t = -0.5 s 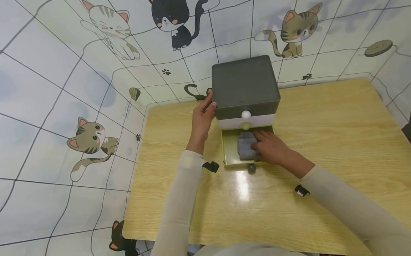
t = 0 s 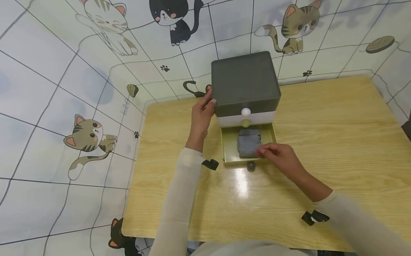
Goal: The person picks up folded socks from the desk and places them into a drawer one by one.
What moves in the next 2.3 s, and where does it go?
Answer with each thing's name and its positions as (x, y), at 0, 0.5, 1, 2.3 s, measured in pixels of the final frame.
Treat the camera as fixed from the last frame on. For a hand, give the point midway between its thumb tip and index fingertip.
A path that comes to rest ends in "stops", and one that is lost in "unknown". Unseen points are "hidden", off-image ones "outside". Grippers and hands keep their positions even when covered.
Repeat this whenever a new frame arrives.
yellow-green drawer with dark knob: (249, 149) (249, 149) (250, 148) (246, 131)
right hand: (261, 153) (261, 171) (257, 167) (249, 136)

